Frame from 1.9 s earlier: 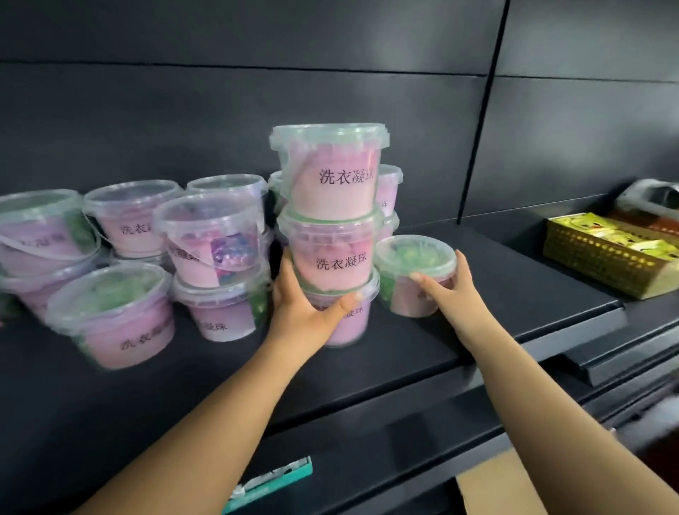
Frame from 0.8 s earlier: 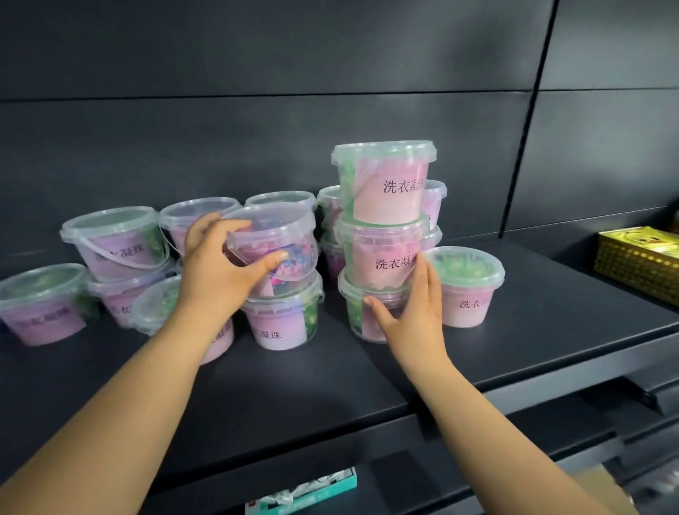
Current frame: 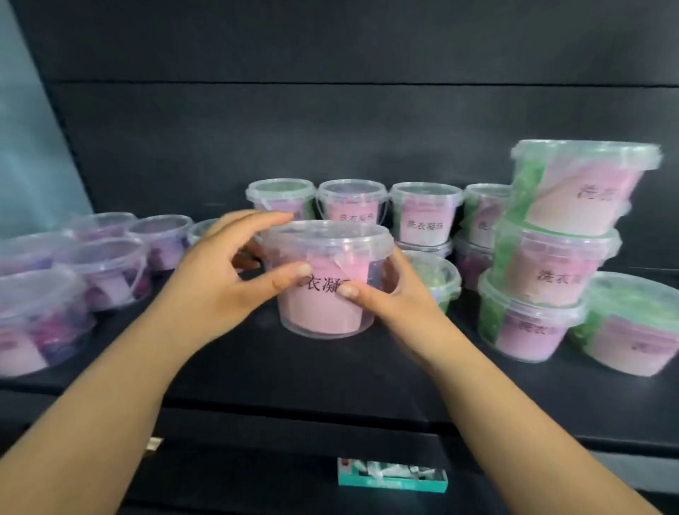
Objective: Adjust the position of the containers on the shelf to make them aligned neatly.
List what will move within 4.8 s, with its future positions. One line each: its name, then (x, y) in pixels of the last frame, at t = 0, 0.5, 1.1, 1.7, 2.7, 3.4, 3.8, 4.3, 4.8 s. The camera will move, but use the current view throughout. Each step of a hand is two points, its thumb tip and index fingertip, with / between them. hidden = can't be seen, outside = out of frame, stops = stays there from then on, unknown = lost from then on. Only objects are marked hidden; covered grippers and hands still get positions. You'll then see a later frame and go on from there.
tub of pink and blue laundry pods: (327, 278) (199, 329) (183, 292) (150, 299) (167, 282) (218, 243) (216, 243) (210, 238) (210, 238)
tub of green laundry pods: (336, 285) (328, 283) (313, 286) (308, 295) stops
tub of green laundry pods: (222, 243) (222, 243) (222, 243) (222, 243) (236, 186) (316, 239) (332, 239) (345, 240) (342, 240)
tub of green laundry pods with white handle: (282, 200) (282, 200) (282, 200) (282, 200) (282, 200) (282, 200) (282, 200) (289, 203) (291, 148)
left hand: (316, 280)/(314, 211) (219, 342)/(212, 293) (203, 290)/(190, 271) (179, 296)/(174, 272) (190, 286)/(181, 273) (230, 243)/(228, 230) (229, 242)/(223, 236) (297, 216)/(290, 176) (281, 143)/(272, 112)
right hand: (326, 294)/(340, 239) (310, 307)/(322, 260) (314, 315)/(325, 298) (218, 231)/(234, 221) (215, 172)/(218, 148) (294, 237)/(301, 215) (314, 234)/(318, 212) (332, 234)/(332, 210) (331, 239)/(336, 198)

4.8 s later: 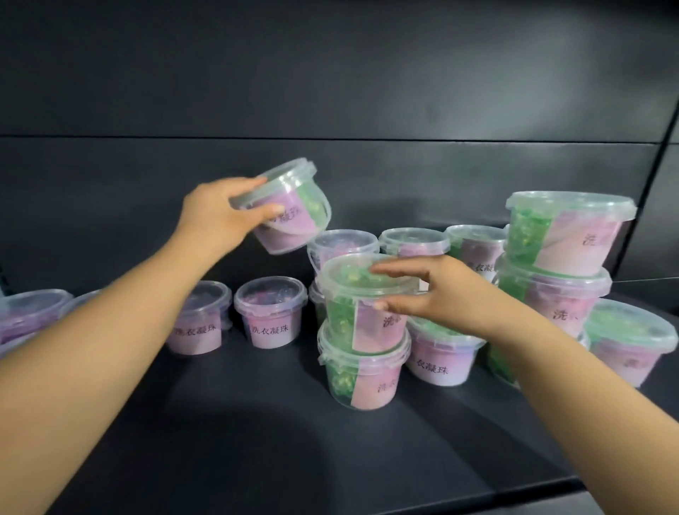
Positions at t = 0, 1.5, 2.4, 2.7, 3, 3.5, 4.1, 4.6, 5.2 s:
tub of green laundry pods with white handle: (284, 206) (388, 239) (387, 221) stops
tub of pink and blue laundry pods: (271, 311) (271, 311) (271, 311) (264, 313) (274, 310) (266, 341) (128, 468) (88, 470) (94, 468)
tub of pink and blue laundry pods: (342, 247) (309, 240) (178, 439) (161, 431) (151, 391) (157, 370) (155, 359) stops
left hand: (282, 204)/(265, 171) (302, 230)/(300, 214) (156, 456)/(180, 387) (169, 452)/(165, 390) (162, 395)/(145, 363) (162, 375)/(155, 340) outside outside outside
right hand: (367, 308)/(356, 261) (358, 263)/(397, 177) (199, 442)/(199, 371) (240, 306)/(254, 285) (259, 311)/(266, 302) (246, 362)/(254, 346) outside/(107, 463) outside/(64, 457) outside/(134, 389)

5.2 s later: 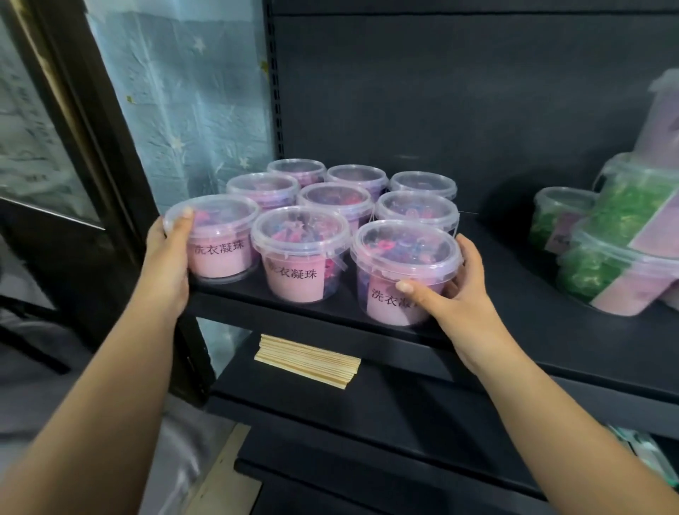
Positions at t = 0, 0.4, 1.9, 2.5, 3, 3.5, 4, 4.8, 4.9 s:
tub of green laundry pods: (615, 274) (615, 274) (618, 281) (592, 283) (570, 273) (559, 269) (571, 268) (579, 267) (580, 268)
tub of green laundry pods: (640, 209) (640, 209) (637, 216) (605, 216) (578, 209) (564, 210) (575, 206) (583, 207) (583, 208)
tub of green laundry pods with white handle: (660, 122) (660, 122) (614, 130) (590, 127) (570, 124) (566, 125) (584, 122) (606, 121) (608, 122)
tub of pink and blue laundry pods: (404, 272) (409, 273) (468, 270) stops
tub of pink and blue laundry pods: hidden hidden outside outside outside outside outside (670, 230) (671, 233)
left hand: (193, 202)/(191, 209) (194, 207)/(206, 203) (671, 275)/(590, 208) (639, 275)/(564, 208) (615, 264)/(546, 203) (599, 261)/(528, 205) (619, 264)/(552, 209) (624, 264)/(544, 208) (629, 263)/(538, 206)
right hand: (385, 292)/(441, 224) (389, 296)/(453, 228) outside outside outside outside outside (645, 229)/(668, 210) (649, 231)/(666, 218)

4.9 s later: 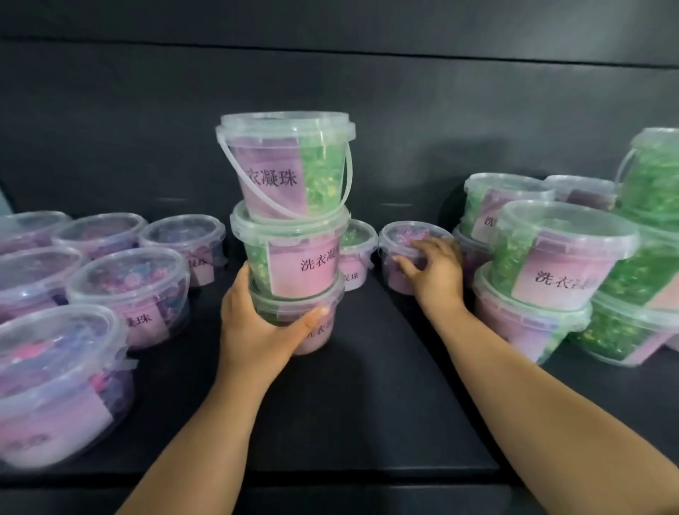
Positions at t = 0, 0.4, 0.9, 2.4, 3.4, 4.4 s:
tub of green laundry pods: (652, 175) (652, 175) (652, 175) (652, 175) (652, 175) (606, 176)
tub of green laundry pods: (645, 265) (645, 265) (645, 265) (645, 265) (645, 265) (603, 265)
tub of green laundry pods: (624, 329) (624, 329) (624, 329) (624, 329) (634, 323) (601, 335)
tub of green laundry pods: (299, 321) (298, 319) (393, 294) (420, 266) stops
tub of green laundry pods: (527, 322) (527, 322) (527, 322) (518, 329) (451, 346) (393, 321)
tub of green laundry pods: (292, 255) (292, 254) (403, 235) (429, 211) stops
tub of green laundry pods with white handle: (286, 165) (287, 163) (411, 157) (439, 151) stops
tub of green laundry pods: (560, 255) (560, 255) (560, 255) (543, 255) (454, 266) (421, 250)
tub of pink and blue laundry pods: (413, 256) (424, 310) (533, 395) (253, 290) (268, 253) (268, 253)
left hand: (326, 314)/(263, 254) (332, 315)/(282, 261) (433, 289)/(358, 243) (267, 281)/(259, 279) (498, 347)/(405, 232) (632, 304)/(531, 226)
right hand: (399, 255)/(415, 239) (410, 325)/(428, 301) (544, 418)/(533, 374) (501, 306)/(567, 286) (571, 308)/(653, 294) (628, 333)/(624, 295)

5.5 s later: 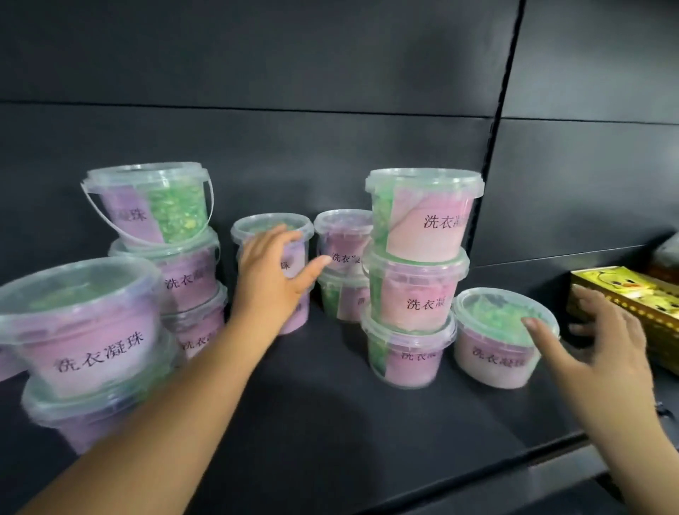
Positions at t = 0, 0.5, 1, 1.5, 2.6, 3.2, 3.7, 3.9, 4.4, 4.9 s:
tub of green laundry pods: (274, 242) (272, 268) (244, 382) (248, 378) stops
tub of pink and blue laundry pods: (292, 311) (292, 311) (292, 311) (292, 311) (284, 283) (200, 355) hidden outside outside outside
tub of pink and blue laundry pods: (345, 238) (345, 238) (337, 251) (313, 212) (373, 420) (373, 411) outside outside outside outside
left hand: (326, 253)/(294, 229) (263, 275)/(256, 250) (231, 418)/(230, 384) (260, 361)/(260, 347) (282, 263)/(279, 248) (184, 330)/(194, 261) unknown
right hand: (509, 314)/(564, 279) (306, 247)/(321, 229) (312, 232)/(318, 224) (317, 202)/(316, 198) (393, 481)/(395, 359) outside/(394, 381) outside outside/(28, 498) outside/(9, 457) outside

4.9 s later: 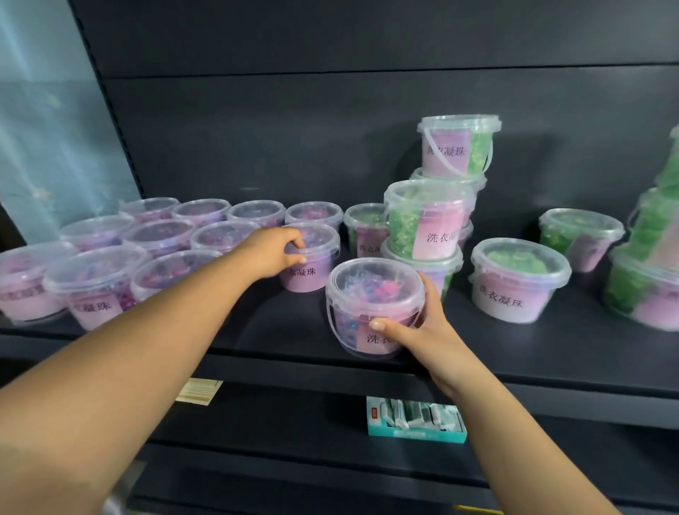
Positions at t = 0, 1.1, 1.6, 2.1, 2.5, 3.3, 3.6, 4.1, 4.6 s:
tub of green laundry pods: (426, 270) (426, 270) (426, 270) (423, 278) (406, 274) (408, 258) (417, 262) (384, 263) (384, 252)
tub of pink and blue laundry pods: (172, 273) (185, 295) (188, 288) (188, 288) (188, 288) (188, 288) (188, 288) (188, 288) hidden
tub of green laundry pods: (367, 227) (367, 227) (367, 227) (367, 227) (367, 227) (367, 227) (367, 227) (367, 227) (380, 219)
tub of green laundry pods: (428, 219) (428, 219) (428, 219) (430, 219) (427, 206) (515, 215) (513, 211) (460, 289) (455, 281)
tub of pink and blue laundry pods: (375, 307) (273, 298) (265, 288) stops
left hand: (304, 256)/(300, 247) (169, 305)/(200, 277) (300, 299)/(316, 272) (441, 266)/(385, 222) (414, 269)/(375, 243) (416, 258)/(410, 239) (423, 260)/(424, 250) (398, 264)/(391, 254) (407, 216)/(391, 212)
right hand: (367, 329)/(394, 268) (244, 312)/(290, 267) (386, 278)/(428, 266) (420, 221)/(467, 166) (430, 207)/(462, 180) (507, 212)/(551, 189) (502, 229)/(549, 187) (443, 302)/(487, 266) (445, 302)/(479, 262)

